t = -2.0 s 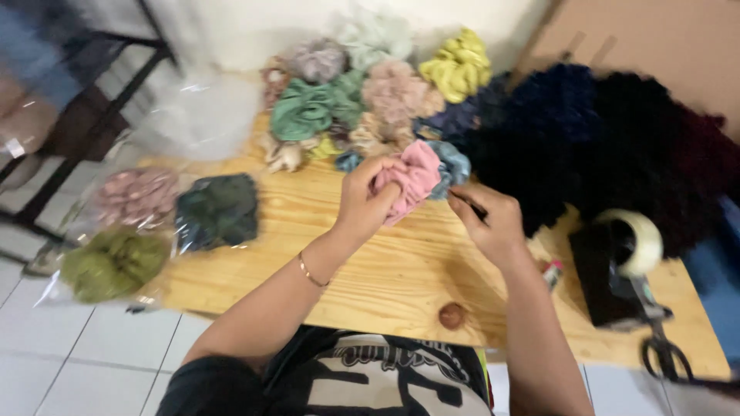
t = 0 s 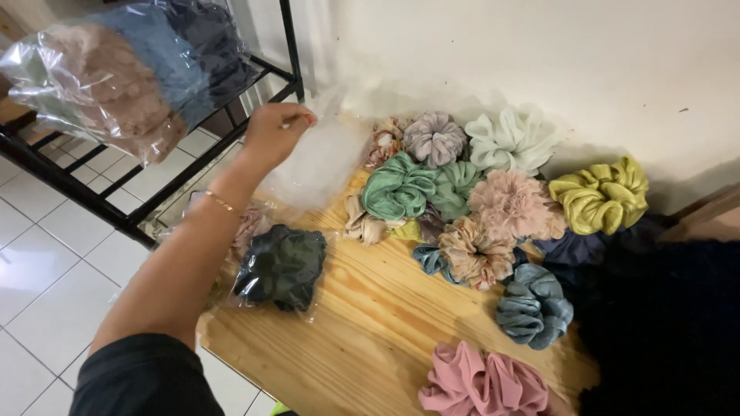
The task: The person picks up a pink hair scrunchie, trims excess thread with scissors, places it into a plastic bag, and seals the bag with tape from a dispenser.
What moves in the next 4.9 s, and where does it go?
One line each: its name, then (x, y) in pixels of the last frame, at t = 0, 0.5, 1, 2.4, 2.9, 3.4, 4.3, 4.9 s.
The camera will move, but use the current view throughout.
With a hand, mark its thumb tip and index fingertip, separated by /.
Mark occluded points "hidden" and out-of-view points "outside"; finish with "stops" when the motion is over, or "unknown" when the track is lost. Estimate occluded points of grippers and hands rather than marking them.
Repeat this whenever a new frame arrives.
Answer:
pink fabric scrunchie: hidden outside outside outside outside outside outside (506, 380)
clear plastic bag: (321, 125) (476, 263) (518, 377) (487, 372) (498, 362) (460, 358) (520, 400) outside
left hand: (311, 122)/(318, 122) (409, 272)/(420, 280) (485, 361)/(517, 310) (469, 347)/(443, 350) (449, 371)/(458, 368) outside/(493, 405) outside outside

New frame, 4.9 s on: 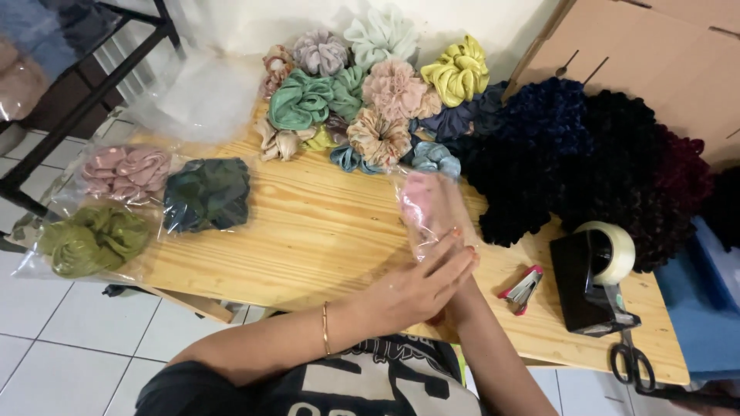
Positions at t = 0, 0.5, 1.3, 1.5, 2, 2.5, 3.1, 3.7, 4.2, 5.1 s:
pink fabric scrunchie: (420, 202) (392, 226) (363, 236) (361, 240) (357, 238) (354, 234) (364, 243) (371, 259) (381, 280) (378, 305)
clear plastic bag: (432, 214) (406, 244) (380, 259) (369, 254) (370, 247) (368, 245) (376, 248) (381, 259) (380, 268) (378, 300)
left hand: (448, 278)/(469, 263) (381, 279)/(388, 262) (375, 241)/(374, 237) (360, 233)/(370, 238) (364, 248)/(369, 245) (360, 241)/(370, 234) (374, 247)/(381, 237) (341, 233)/(370, 240) (378, 267)/(382, 253) (379, 274)/(386, 263)
right hand: (425, 220)/(428, 210) (379, 236)/(379, 218) (351, 290)/(346, 253) (349, 297)/(350, 262) (359, 292)/(374, 239) (359, 300)/(370, 244) (382, 279)/(388, 242) (424, 255)/(411, 245) (426, 242)/(406, 232) (407, 279)/(397, 269)

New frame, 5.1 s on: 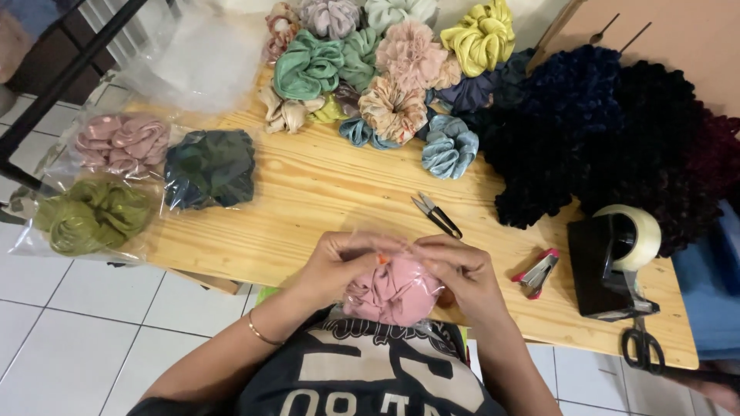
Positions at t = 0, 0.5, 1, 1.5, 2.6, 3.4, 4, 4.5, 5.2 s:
pink fabric scrunchie: (393, 289) (394, 293) (397, 293) (394, 291) (397, 268) (395, 269) (399, 270) (403, 226) (418, 175)
clear plastic bag: (393, 283) (396, 292) (400, 293) (396, 291) (398, 266) (396, 267) (400, 268) (403, 224) (420, 176)
left hand: (395, 257)/(403, 245) (368, 281)/(370, 302) (375, 303)/(395, 239) (371, 297)/(377, 263) (377, 279)/(377, 264) (374, 278)/(374, 266) (380, 276)/(378, 270) (384, 235)/(372, 245) (400, 178)/(401, 165)
right hand: (424, 262)/(413, 251) (439, 283)/(419, 289) (467, 295)/(442, 263) (522, 302)/(517, 262) (655, 300)/(647, 312) (633, 323)/(630, 326) (635, 323)/(633, 328) (652, 341)/(651, 338) (444, 192)/(477, 140)

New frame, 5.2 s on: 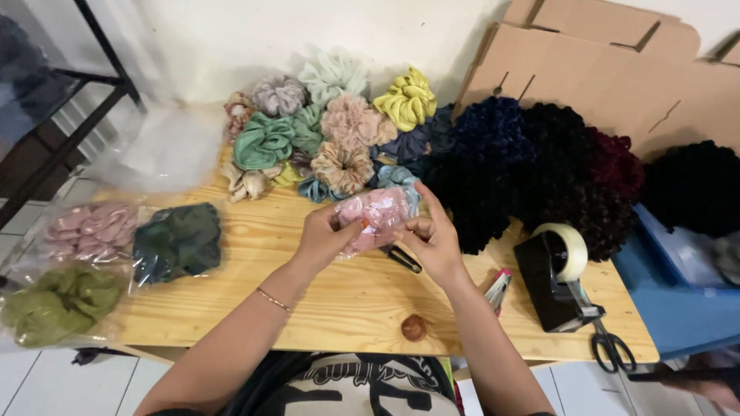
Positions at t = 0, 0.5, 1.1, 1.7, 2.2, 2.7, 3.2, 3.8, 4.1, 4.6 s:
pink fabric scrunchie: (372, 220) (379, 218) (381, 215) (382, 237) (373, 237) (367, 233) (367, 239) (376, 238) (375, 243) (380, 236)
clear plastic bag: (375, 220) (380, 218) (383, 215) (383, 236) (374, 236) (369, 232) (369, 237) (377, 238) (378, 241) (382, 234)
left hand: (357, 224)/(357, 213) (370, 230)/(367, 207) (366, 228)/(366, 201) (370, 233)/(373, 220) (351, 207)/(355, 208) (349, 199)/(350, 204) (355, 228)/(352, 222) (364, 229)/(369, 214) (361, 235)/(368, 221) (358, 220)/(359, 207)
right hand: (397, 231)/(417, 183) (386, 227)/(412, 185) (382, 226)/(416, 185) (382, 230)/(426, 177) (388, 236)/(421, 186) (384, 233)/(395, 227) (378, 243)/(380, 230) (378, 261)/(377, 238) (378, 251)/(381, 227) (395, 243)/(400, 244)

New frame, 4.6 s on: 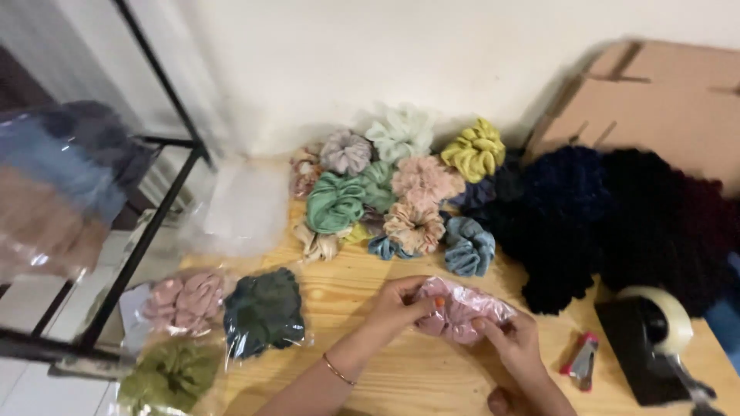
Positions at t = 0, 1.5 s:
pink fabric scrunchie: (460, 312) (187, 337)
clear plastic bag: (462, 310) (184, 337)
left hand: (441, 301)/(436, 281) (187, 343)/(146, 315)
right hand: (476, 318)/(479, 317) (432, 355)/(420, 339)

